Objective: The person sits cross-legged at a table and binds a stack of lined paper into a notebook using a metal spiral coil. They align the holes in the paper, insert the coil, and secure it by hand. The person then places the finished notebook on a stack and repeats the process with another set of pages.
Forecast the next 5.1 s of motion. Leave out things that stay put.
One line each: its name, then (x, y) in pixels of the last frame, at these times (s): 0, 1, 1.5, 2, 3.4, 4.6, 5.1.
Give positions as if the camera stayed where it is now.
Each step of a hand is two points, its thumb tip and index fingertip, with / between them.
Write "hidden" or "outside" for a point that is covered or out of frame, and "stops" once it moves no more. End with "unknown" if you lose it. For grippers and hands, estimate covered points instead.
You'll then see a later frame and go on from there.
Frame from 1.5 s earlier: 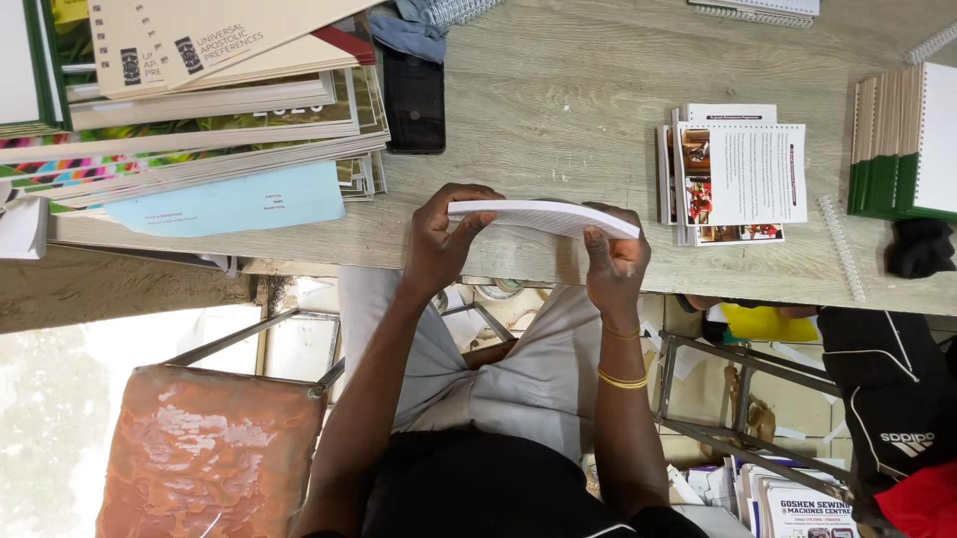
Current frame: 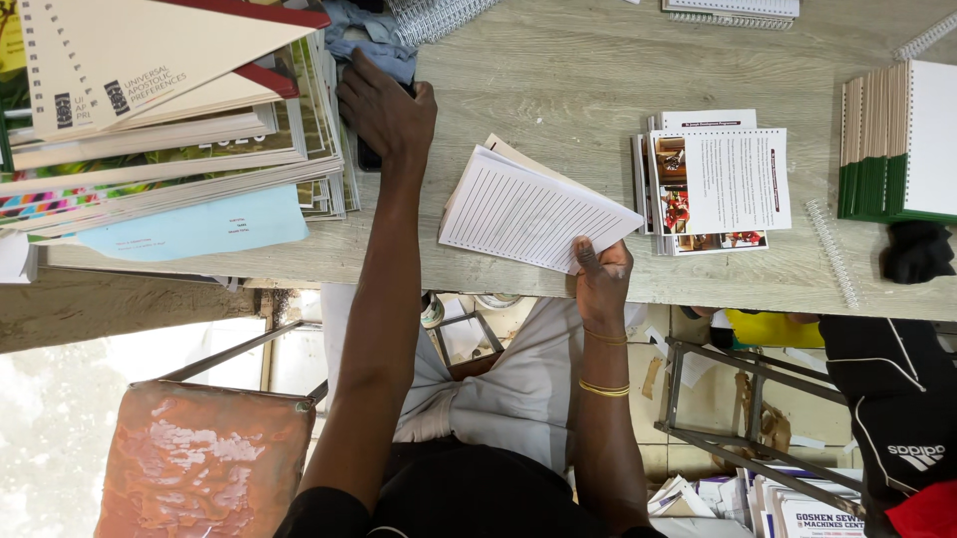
stack of punched lined paper: (535, 212) (518, 251) (516, 225) (505, 239) (519, 205) (478, 259) (480, 260)
left hand: (419, 85)/(355, 51) (473, 261)/(458, 197) (462, 218)/(465, 196) (463, 238)/(455, 200) (447, 201)/(458, 192) (423, 304)/(432, 295) (423, 305)/(433, 297)
right hand: (580, 241)/(592, 216) (561, 262)/(589, 214) (581, 240)/(580, 225) (563, 252)/(579, 221) (588, 208)/(582, 180) unknown

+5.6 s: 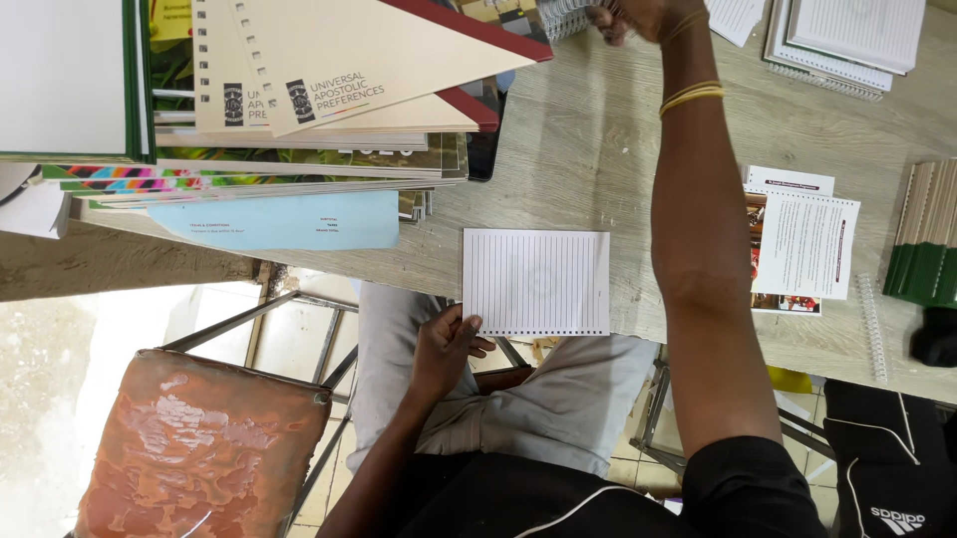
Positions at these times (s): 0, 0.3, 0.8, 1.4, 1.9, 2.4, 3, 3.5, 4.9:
white metal spiral coil: hidden (623, 35) (660, 160) (537, 365) (525, 364) (521, 359) (552, 350) (547, 337) (520, 328)
left hand: (475, 319)/(479, 316) (482, 320)/(486, 323) (480, 322)/(471, 341) (479, 311)/(486, 307) (481, 309)/(486, 311) (493, 327)/(493, 312) (490, 327)/(490, 306) (492, 329)/(491, 307) (505, 319)/(502, 333)

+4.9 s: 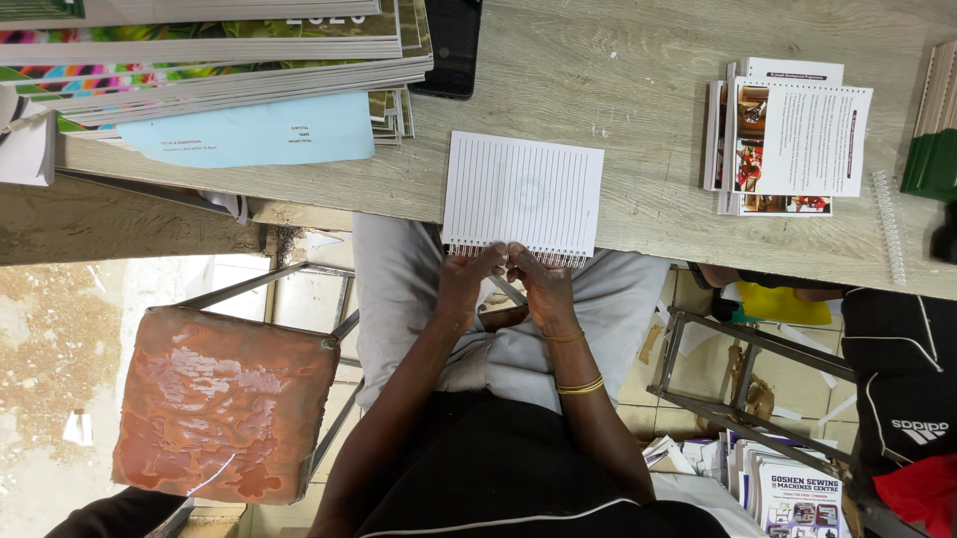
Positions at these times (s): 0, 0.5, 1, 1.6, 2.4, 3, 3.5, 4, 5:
left hand: (498, 245)/(497, 262) (514, 250)/(513, 271) (530, 243)/(527, 268) (544, 253)/(538, 273) (569, 253)/(551, 285) (570, 254)/(543, 293) (553, 259)/(547, 283) (505, 257)/(495, 259) (475, 250)/(462, 244)
right hand: (514, 246)/(511, 254) (527, 242)/(525, 247) (538, 257)/(537, 252) (554, 250)/(552, 255) (575, 259)/(569, 255) (581, 248)/(569, 280) (577, 252)/(560, 274) (577, 255)/(574, 260) (583, 252)/(581, 259)

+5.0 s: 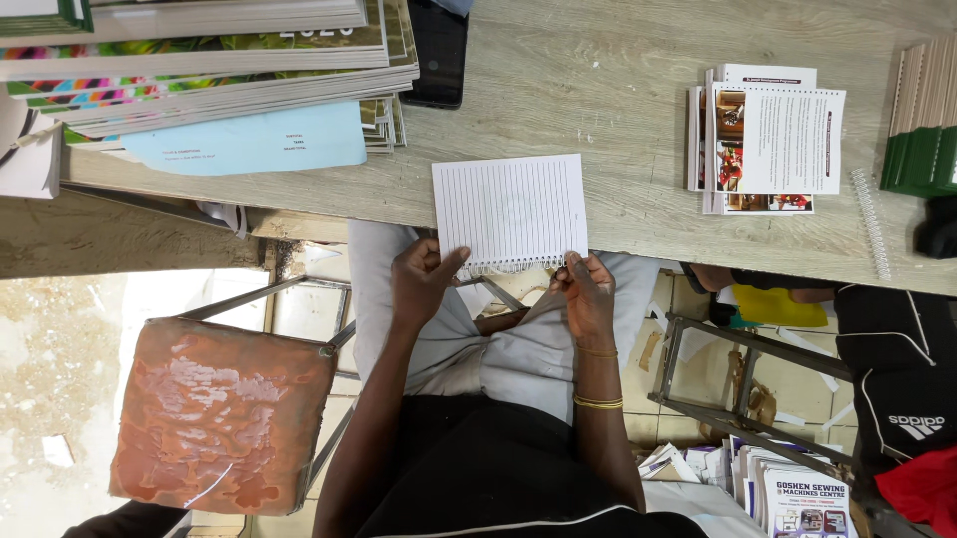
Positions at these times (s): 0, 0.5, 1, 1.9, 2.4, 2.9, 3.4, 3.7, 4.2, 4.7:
stack of punched lined paper: (510, 212) (520, 218) (519, 218) (515, 214) (566, 187) (547, 166) (566, 150) (559, 157) (536, 169) (536, 169)
white metal spiral coil: (517, 266) (525, 270) (524, 270) (513, 274) (656, 189) (633, 168) (548, 212) (542, 216) (549, 223) (549, 223)
green cover with white lining: (37, 12) (37, 12) (37, 12) (37, 12) (37, 12) (37, 12) (37, 12) (37, 12) (37, 12) outside
left hand: (467, 255)/(455, 250) (484, 268)/(469, 241) (478, 262)/(469, 241) (477, 257)/(483, 267) (505, 224)/(508, 194) (492, 203)/(500, 186) (448, 191)/(453, 177) (341, 153)/(346, 141) outside outside/(27, 20)
right hand: (574, 256)/(572, 262) (522, 270)/(525, 284) (517, 261)/(516, 290) (507, 299)/(507, 278) (654, 206)/(636, 202) (628, 172)/(613, 157) (559, 202)/(553, 179) (534, 222)/(537, 198) outside outside

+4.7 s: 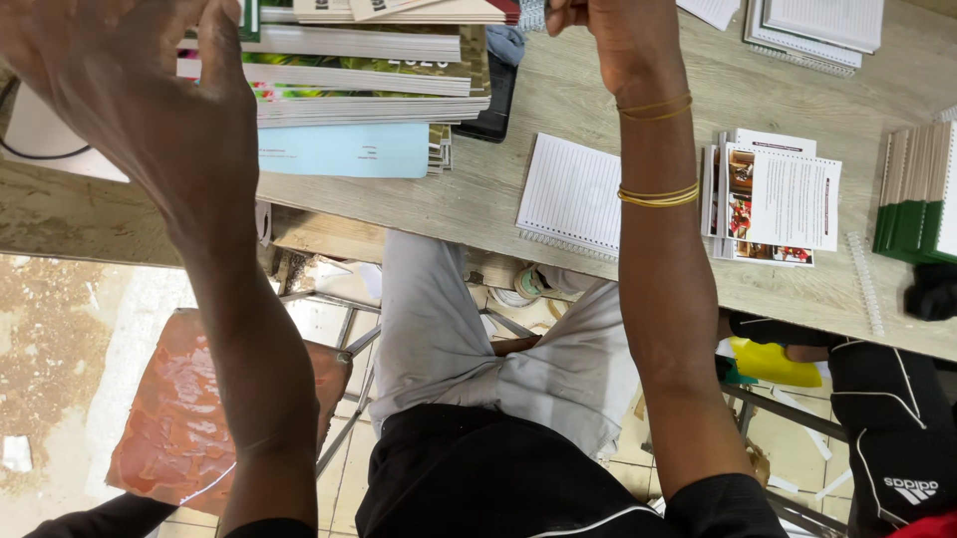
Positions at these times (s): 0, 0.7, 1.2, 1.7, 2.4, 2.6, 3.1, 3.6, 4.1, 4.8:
stack of punched lined paper: (579, 194) (579, 194) (579, 194) (579, 194) (579, 194) (579, 194) (579, 194) (583, 204) (583, 221) (548, 219)
white metal spiral coil: (573, 247) (573, 247) (573, 247) (573, 247) (573, 247) (573, 247) (573, 247) (589, 257) (601, 276) (600, 239)
beige and maroon printed cover: (419, 6) (425, 11) (416, 6) (534, 62) (672, 169) (665, 172) (642, 191) (730, 190) (750, 235) (684, 254)
green cover with white lining: (239, 18) (213, 14) (185, 38) (154, 66) (611, 117) (667, 134) (634, 199) hidden hidden hidden
left hand: (209, 1)/(214, 22) outside/(122, 15) unknown
right hand: outside outside/(562, 7) outside/(544, 15) (633, 84)/(616, 103) (688, 209)/(674, 186) (669, 211)/(668, 185) (648, 206)/(660, 194) (704, 224)/(731, 207) (722, 276)/(756, 262) (694, 281)/(700, 270)

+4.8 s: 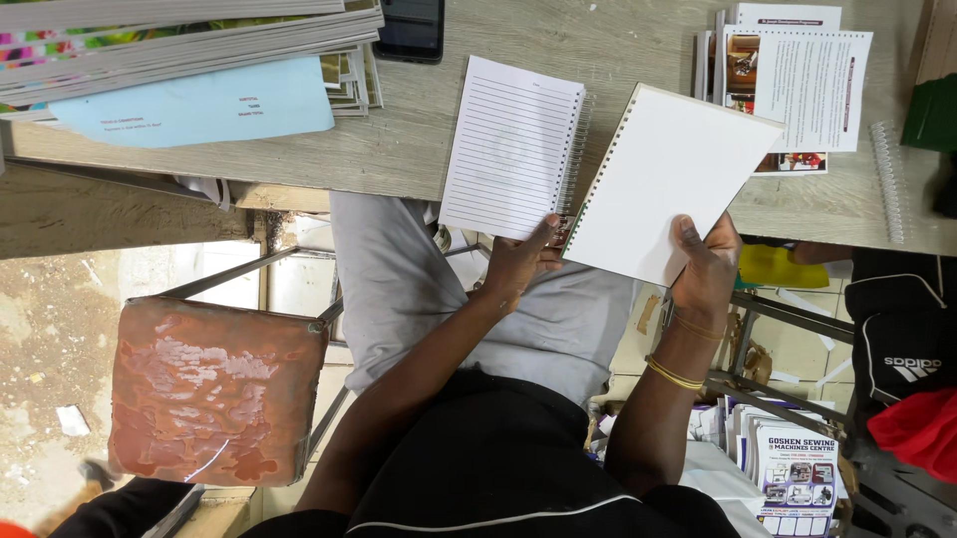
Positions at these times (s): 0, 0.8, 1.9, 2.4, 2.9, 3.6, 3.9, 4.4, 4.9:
stack of punched lined paper: (513, 149) (512, 151) (507, 151) (596, 126) (544, 166) (517, 179) (517, 177) (533, 203) (569, 223)
white metal spiral coil: (574, 167) (571, 166) (570, 165) (650, 209) (567, 226) (523, 240) (522, 240) (514, 276) hidden
beige and maroon printed cover: (667, 182) (644, 169) (623, 172) (635, 224) hidden hidden hidden hidden hidden
left hand: (553, 218)/(551, 231) (553, 221)/(554, 230) (547, 219)/(548, 221) (573, 251)/(568, 215) (503, 248)/(490, 236) (476, 228)/(468, 219) (476, 225)/(471, 216) (461, 242)/(460, 214) (468, 160)/(469, 140)
right hand: (683, 209)/(691, 194) (669, 189)/(672, 186) (650, 194)/(649, 177) (659, 218)/(646, 192) (558, 236)/(557, 228) (573, 232)/(579, 246) (570, 225)/(574, 247) (646, 267)/(609, 257) (603, 216)/(594, 203)

